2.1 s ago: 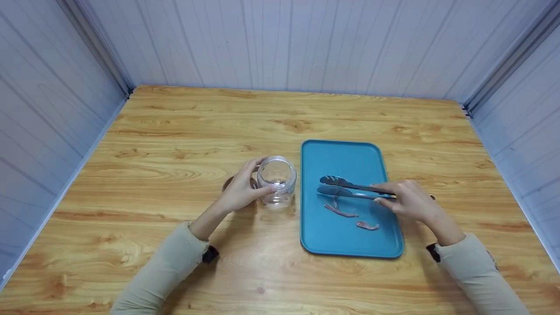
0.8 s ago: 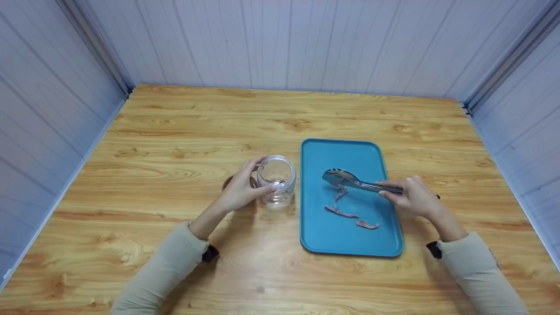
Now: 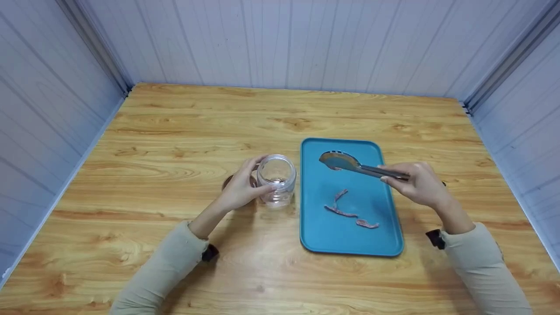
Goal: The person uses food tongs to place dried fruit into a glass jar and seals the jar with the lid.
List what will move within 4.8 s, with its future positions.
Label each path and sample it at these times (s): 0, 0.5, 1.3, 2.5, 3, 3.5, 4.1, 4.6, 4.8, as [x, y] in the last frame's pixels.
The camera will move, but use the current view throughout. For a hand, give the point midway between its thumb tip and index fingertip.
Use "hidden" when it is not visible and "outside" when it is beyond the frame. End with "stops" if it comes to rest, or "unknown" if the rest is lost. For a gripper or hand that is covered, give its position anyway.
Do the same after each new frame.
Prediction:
metal food tongs: [375, 171] [366, 164] [338, 162] [359, 167] [383, 177] [393, 189] [394, 197] stops
dried fruit strip: [335, 168] [324, 162] hidden [277, 179] stops
right hand: [377, 173] [368, 166] [340, 164] [360, 168] [385, 179] [396, 191] [396, 197] [398, 201] [398, 203]

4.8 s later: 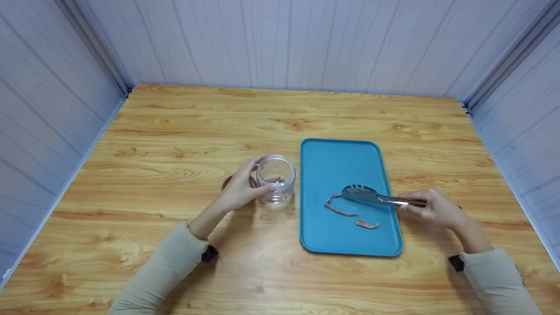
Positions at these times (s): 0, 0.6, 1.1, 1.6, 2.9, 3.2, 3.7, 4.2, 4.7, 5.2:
metal food tongs: [395, 200] [394, 200] [394, 194] [397, 181] [362, 157] [349, 161] [353, 162] [374, 165] [394, 182] [392, 205]
dried fruit strip: [333, 197] [332, 195] [330, 190] [329, 175] [288, 158] [279, 165] hidden hidden hidden hidden
right hand: [398, 203] [396, 203] [396, 196] [400, 184] [366, 160] [352, 163] [353, 163] [377, 166] [395, 186] [393, 207]

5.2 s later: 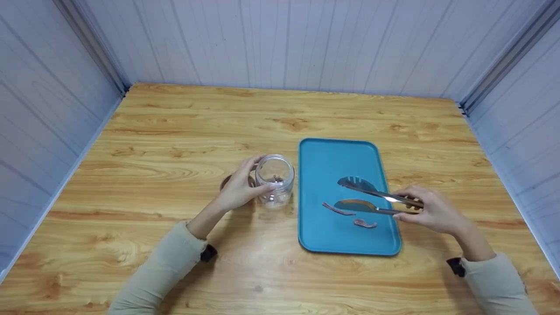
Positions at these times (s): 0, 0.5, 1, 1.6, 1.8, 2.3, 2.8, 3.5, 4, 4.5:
metal food tongs: [390, 204] [385, 211] [382, 213] [382, 211] [383, 206] [386, 188] [379, 171] [348, 162] [331, 163] [331, 164]
long dried fruit strip: [338, 211] [338, 211] [335, 209] [336, 208] [336, 201] [338, 179] [329, 161] [296, 155] [280, 161] hidden
right hand: [391, 206] [384, 214] [381, 216] [381, 214] [383, 210] [386, 193] [378, 175] [350, 166] [331, 168] [331, 168]

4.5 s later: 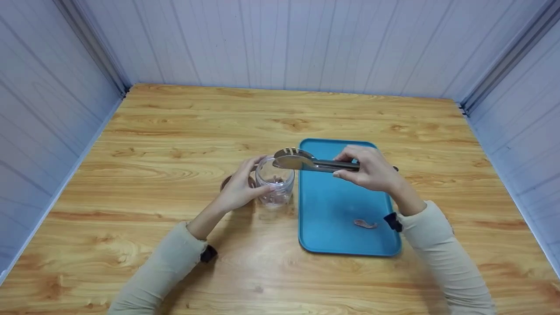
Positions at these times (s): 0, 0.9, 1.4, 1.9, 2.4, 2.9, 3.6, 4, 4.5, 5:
metal food tongs: [332, 164] [376, 176] [399, 196] [406, 213] [414, 225] [417, 226] [416, 219] [413, 206] [396, 185] [372, 172]
short dried fruit strip: [366, 225] [366, 225] [366, 225] [366, 225] [366, 225] [363, 224] [361, 215] [357, 201] [339, 181] [316, 169]
right hand: [331, 169] [375, 178] [401, 197] [409, 214] [416, 226] [416, 229] [414, 221] [411, 208] [396, 189] [374, 174]

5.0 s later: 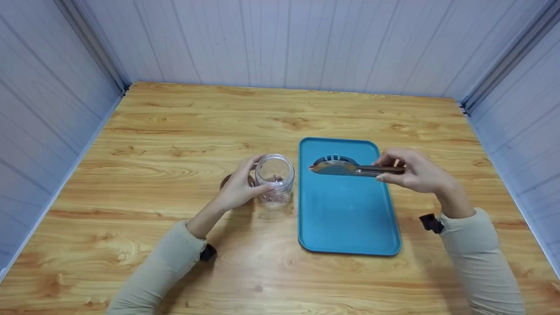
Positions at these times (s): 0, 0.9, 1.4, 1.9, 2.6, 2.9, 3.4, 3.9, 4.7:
metal food tongs: [373, 171] [338, 162] [337, 163] [356, 156] [380, 163] [389, 166] [406, 171] [424, 180] [431, 192]
short dried fruit strip: [316, 168] [280, 163] hidden hidden hidden hidden hidden hidden hidden
right hand: [374, 173] [338, 164] [335, 164] [358, 160] [380, 168] [386, 167] [403, 169] [421, 176] [430, 186]

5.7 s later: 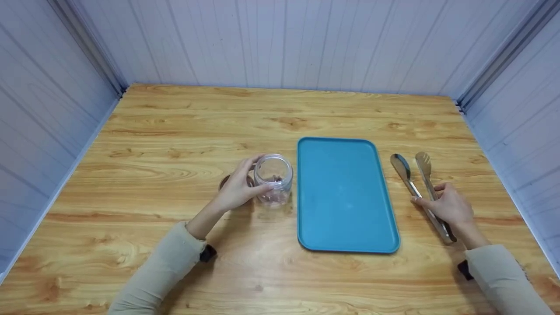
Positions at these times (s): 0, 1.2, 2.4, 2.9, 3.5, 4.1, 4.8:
right hand: [422, 193] [426, 168] [344, 161] [315, 164] [295, 170] [283, 173] [278, 176]

